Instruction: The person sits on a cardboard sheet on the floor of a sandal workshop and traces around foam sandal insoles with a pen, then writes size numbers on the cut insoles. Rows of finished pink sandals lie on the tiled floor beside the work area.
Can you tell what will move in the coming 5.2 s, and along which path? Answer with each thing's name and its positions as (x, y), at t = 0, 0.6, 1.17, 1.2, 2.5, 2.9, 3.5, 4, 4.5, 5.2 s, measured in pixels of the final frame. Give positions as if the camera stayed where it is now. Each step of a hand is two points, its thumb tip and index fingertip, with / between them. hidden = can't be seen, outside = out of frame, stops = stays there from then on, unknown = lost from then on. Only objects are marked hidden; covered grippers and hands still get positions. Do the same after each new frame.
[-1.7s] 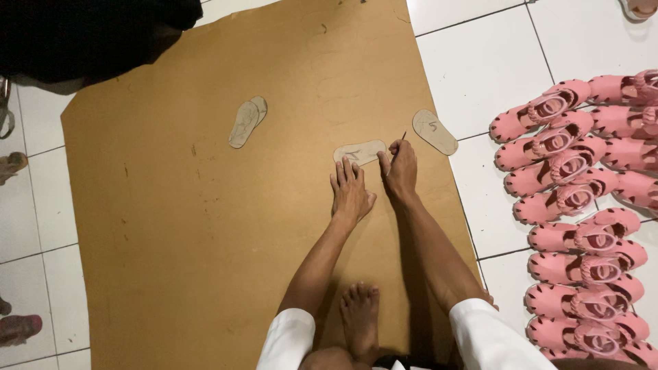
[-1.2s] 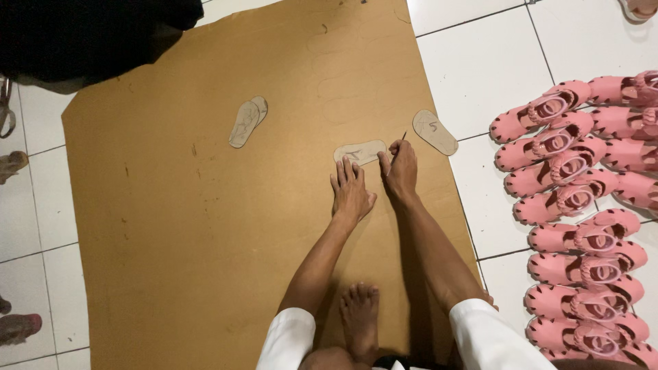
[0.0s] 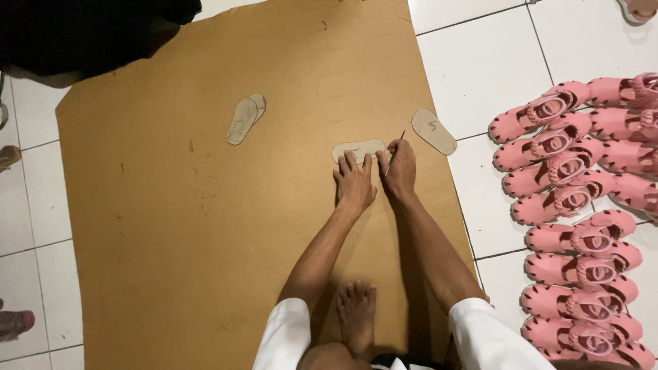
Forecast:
beige insole template: (359, 150) (358, 149) (357, 152) (357, 152) (364, 149) (362, 149) (361, 150) (364, 149) (364, 149) (365, 193)
thin dark pen: (398, 141) (372, 129) (350, 138) (350, 137) (363, 160) (391, 149) hidden hidden hidden (399, 149)
left hand: (374, 190)/(369, 153) (376, 186)/(369, 165) (373, 180)/(361, 165) (373, 180)/(361, 164) (353, 158)/(355, 159) (360, 158)/(360, 154) (382, 169)/(368, 155) (380, 171)/(369, 156) (379, 177)/(372, 159) (376, 197)/(368, 192)
right hand: (378, 153)/(391, 145) (367, 130)/(368, 128) (349, 139)/(353, 136) (350, 139)/(353, 136) (360, 165)/(363, 163) (377, 150)/(382, 150) (356, 162)/(353, 159) (350, 161)/(350, 160) (337, 149)/(338, 147) (400, 145)/(398, 140)

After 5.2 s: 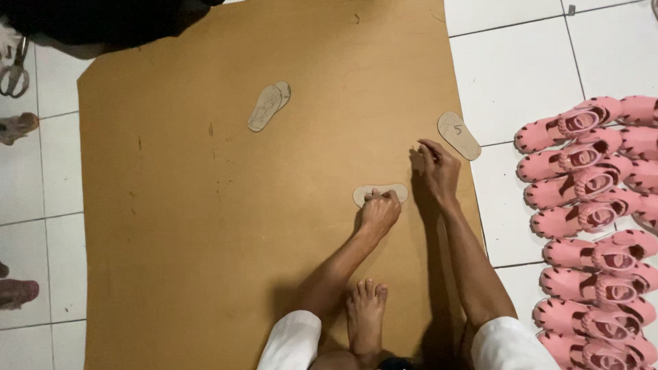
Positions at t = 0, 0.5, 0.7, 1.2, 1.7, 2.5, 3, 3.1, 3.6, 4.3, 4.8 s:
beige insole template: (380, 193) (375, 203) (387, 189) (378, 177) (381, 171) stops
thin dark pen: (422, 151) (444, 175) (451, 179) (426, 182) stops
left hand: (391, 198)/(383, 192) (400, 202)/(388, 192) (369, 189)/(371, 195) (379, 204)/(371, 182) stops
right hand: (423, 147)/(422, 142) (447, 175)/(442, 171) (451, 179)/(448, 174) (402, 187)/(424, 172) (402, 179)/(424, 171) stops

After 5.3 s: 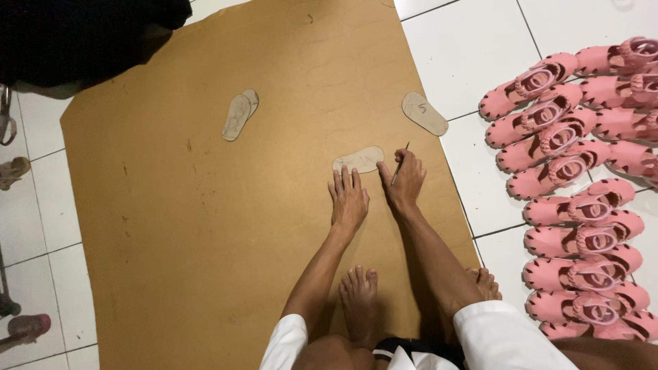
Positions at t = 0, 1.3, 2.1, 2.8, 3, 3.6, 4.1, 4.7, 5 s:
thin dark pen: (401, 162) (362, 145) (375, 141) (384, 164) (372, 170) (363, 173) (358, 161) (347, 168) (359, 159)
left hand: (365, 192)/(353, 170) (376, 193)/(363, 183) (369, 182)/(373, 160) (361, 167)/(363, 166) (355, 170)/(362, 168) (355, 169)/(355, 169) (384, 183)/(374, 162) (379, 184)/(368, 168) (386, 181)/(379, 160)
right hand: (378, 164)/(398, 152) (354, 149)/(353, 146) (372, 145)/(377, 141) (380, 164)/(384, 162) (371, 171)/(374, 170) (356, 176)/(359, 174) (354, 167)/(352, 164) (345, 171)/(347, 167) (338, 166)/(339, 164)

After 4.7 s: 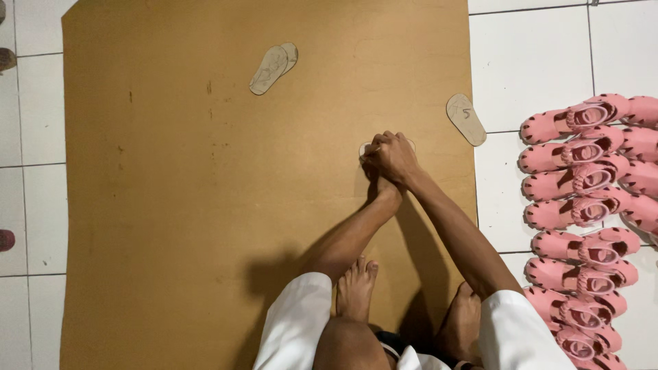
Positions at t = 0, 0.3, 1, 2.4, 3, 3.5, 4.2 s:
beige insole template: (387, 150) (389, 150) (383, 170) (382, 254) (370, 299) (399, 222) (387, 195)
thin dark pen: (370, 154) (385, 149) (433, 131) hidden hidden hidden (429, 200)
left hand: (393, 177)/(386, 159) (402, 177)/(400, 154) (394, 188)/(388, 172) (386, 265)/(368, 255) (365, 293)/(358, 281) (385, 222)/(381, 213) (370, 199)/(372, 191)
right hand: (368, 157)/(370, 153) (362, 150)/(363, 148) (427, 128)/(427, 126) outside unknown

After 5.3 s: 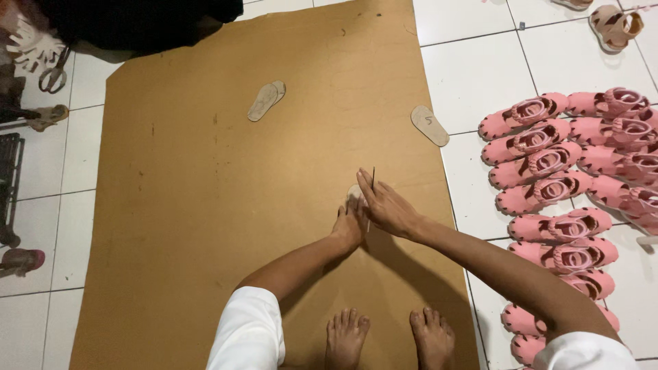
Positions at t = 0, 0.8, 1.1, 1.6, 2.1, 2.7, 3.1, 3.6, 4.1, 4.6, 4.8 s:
beige insole template: (363, 201) (364, 201) (366, 202) (366, 204) (365, 190) (368, 182) stops
thin dark pen: (372, 195) (370, 187) (374, 179) (397, 145) (402, 197) (405, 192) stops
left hand: (362, 228)/(363, 205) (367, 220)/(370, 194) (364, 227)/(364, 204) (360, 223)/(365, 199) (372, 215)/(364, 187) stops
right hand: (367, 205)/(361, 172) (346, 203)/(355, 157) (349, 194)/(371, 141) (372, 162)/(381, 127) (387, 198)/(400, 191) (384, 188)/(401, 187) stops

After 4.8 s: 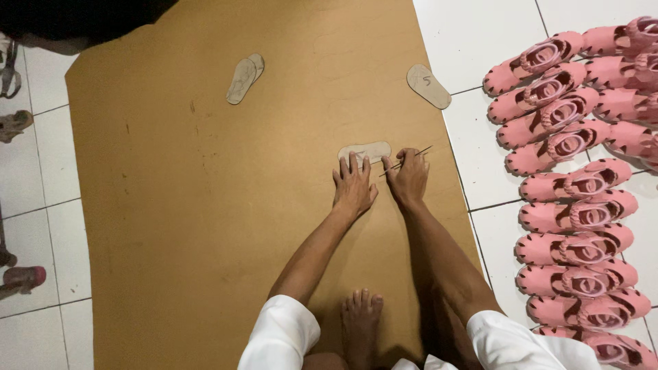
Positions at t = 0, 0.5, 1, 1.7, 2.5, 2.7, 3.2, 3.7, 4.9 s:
thin dark pen: (406, 160) (417, 145) (368, 136) (363, 139) (394, 152) (384, 157) (370, 166) (380, 142) (354, 159)
left hand: (374, 187)/(365, 157) (380, 187)/(377, 153) (381, 189)/(365, 172) (383, 189)/(369, 174) (379, 156)/(377, 153) (378, 156)/(378, 154) (363, 160)/(365, 160) (384, 170)/(371, 155) (383, 172)/(371, 156)
right hand: (383, 158)/(400, 154) (420, 136)/(408, 135) (360, 137)/(360, 133) (363, 141)/(365, 138) (392, 153)/(396, 150) (384, 158)/(387, 156) (365, 167)/(367, 165) (375, 145)/(376, 143) (355, 164)/(359, 162)

